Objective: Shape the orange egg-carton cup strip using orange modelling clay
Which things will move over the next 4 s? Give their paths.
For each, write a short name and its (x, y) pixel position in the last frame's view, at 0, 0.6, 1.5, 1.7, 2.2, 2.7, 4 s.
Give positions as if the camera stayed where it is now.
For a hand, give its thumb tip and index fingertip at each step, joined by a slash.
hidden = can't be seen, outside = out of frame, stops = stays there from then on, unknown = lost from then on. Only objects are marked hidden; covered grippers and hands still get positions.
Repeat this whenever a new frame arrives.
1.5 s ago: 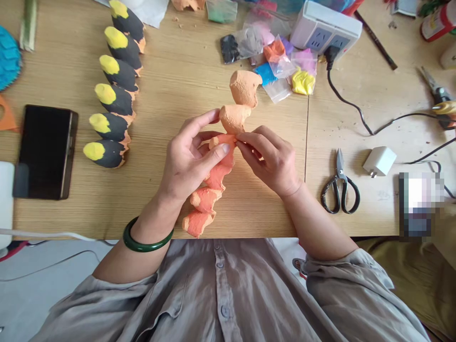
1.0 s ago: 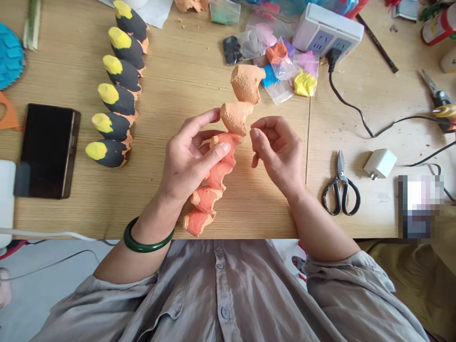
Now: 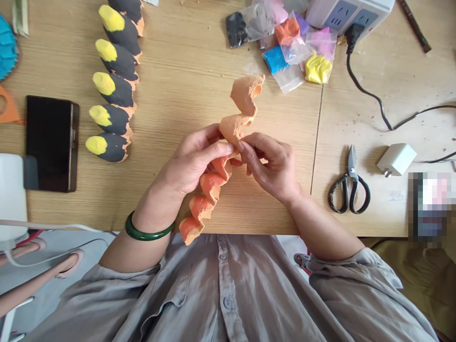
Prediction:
left hand: (244, 144)/(236, 143) (237, 150)/(239, 141) (244, 147)/(241, 129) (238, 144)/(239, 128) (235, 150)/(236, 137) (241, 148)/(232, 137) (229, 126)/(231, 133)
right hand: (229, 143)/(233, 155) (231, 127)/(239, 153) (224, 147)/(241, 152) (225, 136)/(244, 153) (225, 139)/(238, 157) (223, 141)/(238, 158) (224, 137)/(240, 156)

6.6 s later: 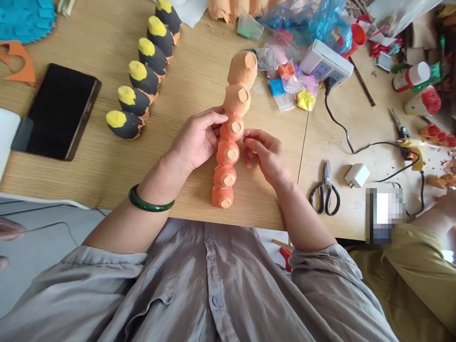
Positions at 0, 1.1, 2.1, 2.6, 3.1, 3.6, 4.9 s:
orange egg-carton cup strip: (232, 133) (219, 132) (221, 139) stops
left hand: (229, 114)/(230, 114) (224, 118)/(213, 115) unknown
right hand: (238, 136)/(240, 136) (238, 127)/(247, 134) (242, 130)/(242, 139) (244, 130)/(246, 134) (247, 123)/(249, 142) (245, 122)/(249, 143) (221, 147)/(233, 155)

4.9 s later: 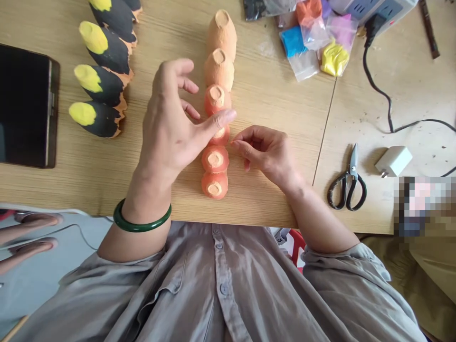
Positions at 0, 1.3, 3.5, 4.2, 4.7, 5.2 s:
orange egg-carton cup strip: (218, 106) (217, 90) (273, 91) (274, 89) (279, 84) (275, 85)
left hand: (235, 130)/(198, 70) (218, 99)/(187, 17) (244, 148)/(249, 139) (254, 148)/(256, 135) (249, 139)/(258, 133) (257, 151)/(251, 138)
right hand: (216, 142)/(235, 149) (227, 147)/(222, 153) (252, 106)/(265, 133) (258, 105)/(268, 134) (262, 99)/(268, 129) (258, 104)/(266, 131)

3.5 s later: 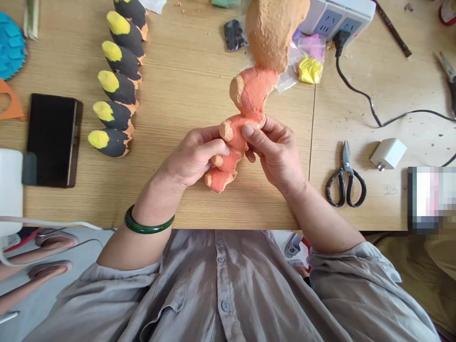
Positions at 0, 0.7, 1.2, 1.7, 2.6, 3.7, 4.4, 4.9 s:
orange egg-carton cup strip: (251, 103) (251, 101) (254, 97) (251, 98) (248, 101) (247, 100) (234, 127) (217, 135)
left hand: (233, 154)/(237, 145) (241, 152)/(243, 141) (235, 145)/(244, 139) (245, 155)/(239, 144) (242, 155)/(238, 145) (236, 152)/(241, 137) (234, 109)/(237, 125) (219, 105)/(220, 119)
right hand: (231, 117)/(250, 139) (234, 115)/(252, 139) (238, 110)/(252, 135) (235, 114)/(250, 136) (229, 119)/(252, 136) (238, 116)/(245, 136) (232, 126)/(248, 147) (247, 129)/(250, 120)

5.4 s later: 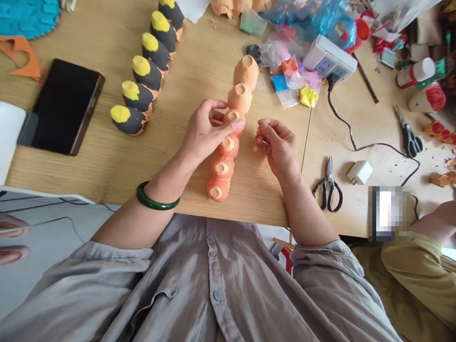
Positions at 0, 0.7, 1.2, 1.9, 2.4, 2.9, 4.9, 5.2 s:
orange egg-carton cup strip: (232, 130) (235, 140) (235, 139) (235, 142) (235, 139) (232, 143) (233, 159) (234, 156)
left hand: (249, 118)/(227, 109) (238, 118)/(229, 109) (233, 121)/(225, 107) (238, 121)/(240, 117) (244, 113)/(239, 121) (243, 110)/(230, 127) unknown
right hand: (254, 114)/(259, 125) (248, 125)/(253, 127) (247, 124)/(253, 127) (248, 123)/(252, 127) (251, 128)/(251, 130) (256, 122)/(256, 126) (250, 128)/(243, 129) (256, 123)/(249, 121)

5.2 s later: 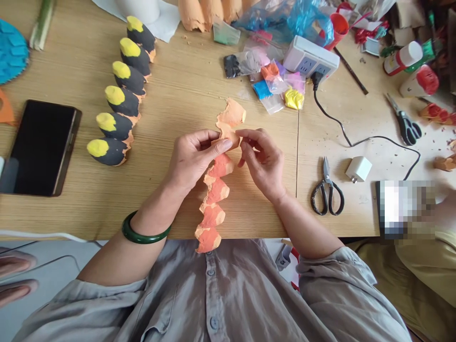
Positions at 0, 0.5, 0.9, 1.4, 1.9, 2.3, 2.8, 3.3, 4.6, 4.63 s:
orange egg-carton cup strip: (220, 175) (213, 172) (214, 172) (208, 175) (210, 175) (213, 175) (219, 174) (231, 168) (273, 180) (273, 179)
left hand: (246, 136)/(223, 144) (244, 136)/(225, 142) (234, 134)/(225, 151) (226, 141)/(216, 151) (230, 133)/(223, 150) (235, 149)/(226, 146) (230, 132)/(224, 151) (230, 127)/(221, 141) (242, 158)/(234, 137) (242, 158)/(234, 137)
right hand: (238, 138)/(232, 135) (232, 137)/(226, 144) (227, 144)/(228, 133) (222, 154)/(225, 138) (221, 147)/(227, 135) (222, 143)/(227, 134) (227, 140)/(231, 133) (228, 139)/(228, 142) unknown

